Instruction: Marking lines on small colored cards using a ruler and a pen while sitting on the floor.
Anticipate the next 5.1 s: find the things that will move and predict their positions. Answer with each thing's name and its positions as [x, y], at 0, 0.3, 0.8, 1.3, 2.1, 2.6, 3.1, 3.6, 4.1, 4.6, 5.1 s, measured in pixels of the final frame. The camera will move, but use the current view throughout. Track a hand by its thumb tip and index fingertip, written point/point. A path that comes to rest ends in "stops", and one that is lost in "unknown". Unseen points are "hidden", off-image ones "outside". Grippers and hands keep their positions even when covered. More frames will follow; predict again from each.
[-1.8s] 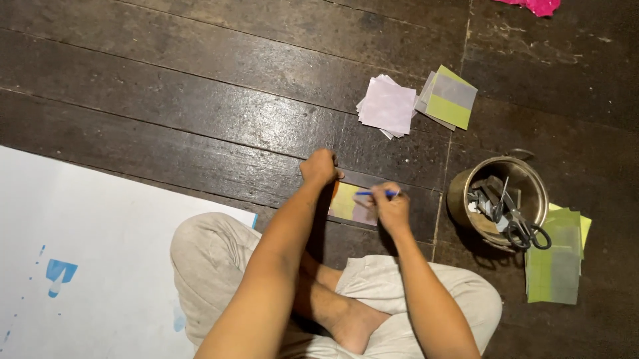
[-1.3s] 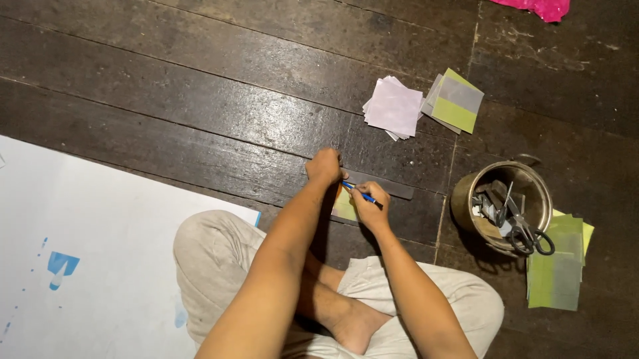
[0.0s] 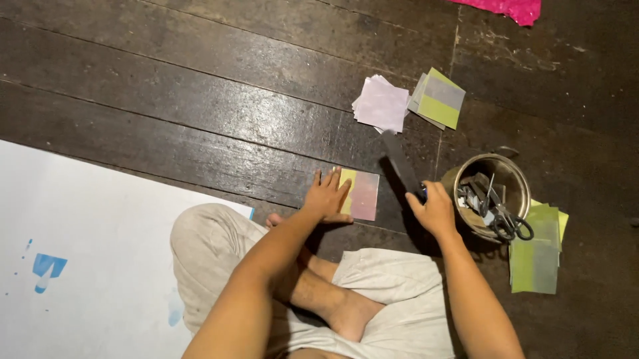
metal ruler: [401, 165] [420, 167] [412, 170] [358, 180] [356, 176] [357, 181] [358, 179] [358, 183] [358, 184] [362, 183] [346, 163]
blue pen: [423, 191] [431, 191] [424, 201] [399, 204] [394, 195] [398, 200] [398, 201] [376, 197] [352, 192] [411, 206] [423, 195]
left hand: [350, 222]/[348, 181] [356, 228]/[358, 198] [332, 221]/[349, 197] [337, 212]/[330, 168] [335, 210]/[339, 169] [354, 222]/[360, 188] [353, 219]/[356, 186] [337, 179]/[332, 174] [332, 176]/[331, 169] [335, 177]/[333, 167] [324, 173]/[318, 162]
right hand: [408, 196]/[423, 185] [416, 190]/[428, 188] [410, 199]/[421, 196] [379, 200]/[376, 187] [372, 195]/[370, 181] [368, 208]/[369, 191] [378, 201]/[374, 189] [384, 183]/[386, 176] [344, 193]/[351, 194] [400, 203]/[405, 202] [399, 208]/[428, 191]

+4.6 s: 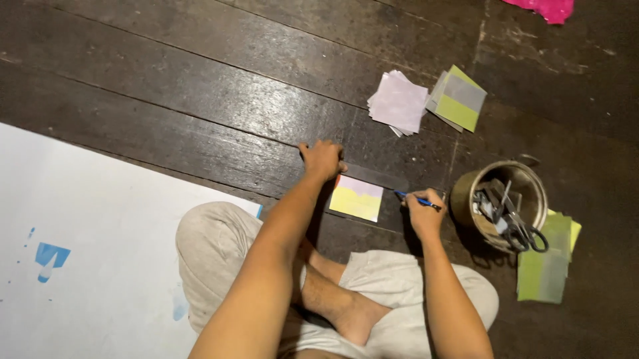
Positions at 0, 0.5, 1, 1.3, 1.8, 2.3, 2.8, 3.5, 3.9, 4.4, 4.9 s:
metal ruler: [369, 176] [354, 154] [319, 149] stops
blue pen: [419, 200] [431, 190] [427, 205] stops
yellow-green and pink-grey card: [356, 196] [356, 196] [350, 187] [432, 171] [564, 287] stops
stack of pale pink cards: [398, 102] [398, 102] [398, 102] [398, 102] [396, 106] [419, 102] [406, 108] [405, 124] [405, 130] [410, 153] [405, 157]
stack of green and grey cards: [458, 99] [458, 99] [458, 99] [458, 99] [458, 99] [469, 104] [490, 102] [413, 124] [411, 130] [405, 157] [400, 160]
left hand: [342, 168]/[340, 158] [331, 164]/[325, 152] [343, 174]/[333, 152] [348, 168]/[332, 151] [387, 119]/[360, 87] [404, 115]/[383, 88] [392, 120]/[377, 99] [407, 107]/[387, 97] [394, 131]/[382, 109] [386, 158]/[381, 144] [389, 147]/[379, 143]
right hand: [407, 197]/[412, 196] [405, 202]/[435, 187] [347, 203]/[365, 164] [452, 178]/[464, 173] [577, 259]/outside [444, 104]/[484, 104] [496, 105]/[515, 113] [413, 125]/[427, 128] [410, 131]/[430, 134] [393, 171]/[404, 164] [384, 174]/[396, 171]

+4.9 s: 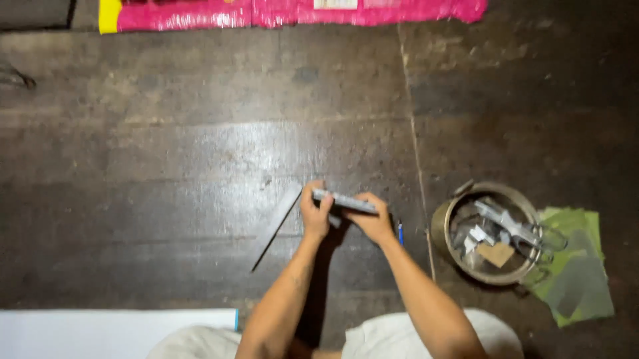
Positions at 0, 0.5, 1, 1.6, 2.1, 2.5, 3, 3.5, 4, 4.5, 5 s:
metal ruler: [275, 227] [275, 227] [275, 227] [275, 227] [275, 227] [275, 227] [275, 227] [275, 227] [275, 227] [261, 185] hidden
stack of green and grey cards: [343, 204] [361, 224] outside outside outside outside stops
bunch of three wooden boxes with pegs: hidden hidden outside outside outside outside outside outside [599, 256] [344, 155] [401, 157]
left hand: [332, 193]/[325, 189] [350, 210]/[343, 210] outside [458, 281]/[458, 268] [452, 284]/[451, 270] [412, 242]/[408, 228] [349, 214]/[344, 201] [396, 210]/[394, 188] [295, 188]/[283, 171] [264, 206]/[255, 193] unknown
right hand: [345, 215]/[354, 208] [355, 238]/[360, 235] outside outside outside outside outside outside [570, 313]/[590, 242] [333, 178]/[325, 139] [430, 219]/[455, 191]

